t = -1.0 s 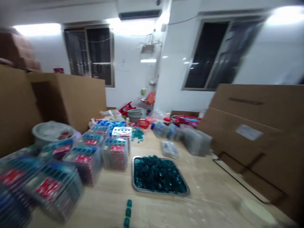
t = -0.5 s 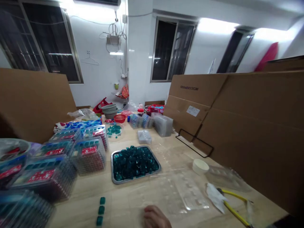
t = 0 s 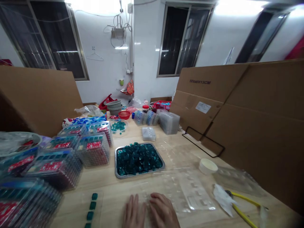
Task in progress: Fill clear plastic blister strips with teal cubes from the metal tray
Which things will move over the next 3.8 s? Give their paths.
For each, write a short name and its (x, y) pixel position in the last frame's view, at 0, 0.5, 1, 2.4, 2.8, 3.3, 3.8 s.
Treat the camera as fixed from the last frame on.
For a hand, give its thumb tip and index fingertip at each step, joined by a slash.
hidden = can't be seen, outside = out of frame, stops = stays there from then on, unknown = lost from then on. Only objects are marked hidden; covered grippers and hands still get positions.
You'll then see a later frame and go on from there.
clear plastic blister strip: (143, 209) (130, 209) (130, 212) stops
teal cube: hidden hidden (136, 175) (127, 190) stops
teal cube: hidden hidden hidden (136, 193) (127, 196) (126, 202) (125, 199)
left hand: (142, 214)/(146, 202) outside/(130, 204) outside/(134, 210) (133, 224)/(126, 207) (131, 223)/(127, 208) (130, 223)/(127, 207) (128, 222)/(126, 205)
right hand: (153, 205)/(149, 202) (138, 176)/(134, 176) (137, 177)/(133, 177) (140, 195)/(135, 194) (131, 198)/(126, 198) (129, 201)/(125, 206) (127, 195)/(125, 203)

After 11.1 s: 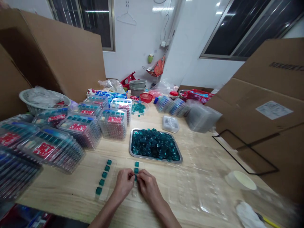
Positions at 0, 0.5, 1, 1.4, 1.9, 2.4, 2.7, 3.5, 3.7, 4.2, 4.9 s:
teal cube: hidden (139, 154) (139, 164) (136, 176) (135, 185) (133, 185) (132, 184) (133, 185) (133, 185) (134, 184) (131, 185)
left hand: (134, 176)/(136, 179) (134, 178)/(135, 178) (136, 173)/(136, 166) (136, 179)/(135, 173) (134, 183)/(134, 186) (133, 181)/(131, 183) (130, 185)/(131, 181) (132, 184)/(131, 179) (133, 183)/(130, 178) (132, 185)/(132, 176) (126, 182)/(131, 179)
right hand: (139, 177)/(135, 182) (143, 156)/(139, 154) (142, 166)/(143, 167) (137, 181)/(138, 181) (138, 187)/(138, 187) (136, 185)/(133, 183) (136, 185)/(133, 188) (138, 187)/(136, 189) (138, 187)/(135, 189) (138, 186)/(135, 189) (136, 184)/(132, 187)

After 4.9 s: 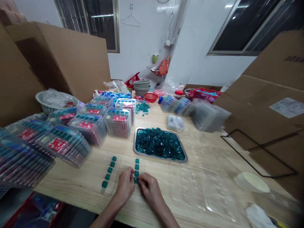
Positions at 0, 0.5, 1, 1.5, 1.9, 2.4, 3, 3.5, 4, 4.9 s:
teal cube: hidden hidden hidden (140, 154) (138, 172) (138, 177) (138, 175) (135, 182) (134, 185) hidden
left hand: (131, 178)/(135, 175) (133, 181)/(136, 181) (133, 180)/(138, 178) (135, 173)/(136, 171) (138, 172)/(137, 172) (139, 180)/(135, 176) (135, 177)/(137, 177) (131, 175)/(132, 177) (131, 176)/(132, 178) unknown
right hand: (141, 179)/(136, 182) (140, 183)/(136, 181) (146, 161)/(140, 159) (141, 154)/(140, 154) (140, 173)/(140, 167) (139, 178)/(139, 174) (140, 177)/(140, 177) (137, 182)/(134, 185) (136, 183)/(133, 191) unknown

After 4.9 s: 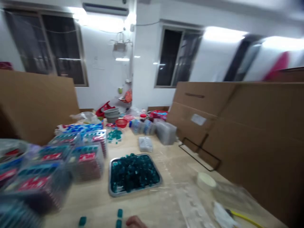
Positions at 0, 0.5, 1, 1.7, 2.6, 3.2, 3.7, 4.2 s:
clear plastic blister strip: (119, 223) outside outside outside stops
clear plastic blister strip: hidden hidden (167, 214) (168, 217) (137, 224) (113, 227) stops
teal cube: (120, 213) (120, 210) (121, 207) (93, 211) stops
teal cube: (119, 224) (119, 221) (119, 218) (90, 223) stops
teal cube: hidden hidden (118, 227) hidden outside stops
teal cube: hidden hidden hidden hidden hidden (128, 184) (119, 203) (117, 204)

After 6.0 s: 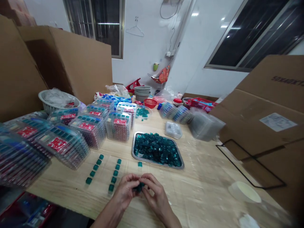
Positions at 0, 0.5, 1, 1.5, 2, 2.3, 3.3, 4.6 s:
teal cube: (142, 185) (141, 185) (139, 184) (152, 174) (143, 183) (140, 188) (141, 169) (141, 169)
small bunch of teal cubes: (137, 188) (136, 189) (135, 189) (132, 191) (136, 193) (136, 196) (135, 184) (137, 190)
left hand: (141, 183)/(139, 179) (137, 188)/(137, 182) (135, 188)/(134, 184) (133, 191)/(134, 186) (142, 184)/(137, 182) (142, 188)/(138, 185) (135, 180)/(134, 177) unknown
right hand: (144, 187)/(138, 181) (143, 187)/(137, 184) (142, 184)/(136, 183) (150, 176)/(150, 173) (145, 182)/(144, 177) (142, 186)/(141, 183) (137, 187)/(134, 183) (141, 187)/(139, 185)

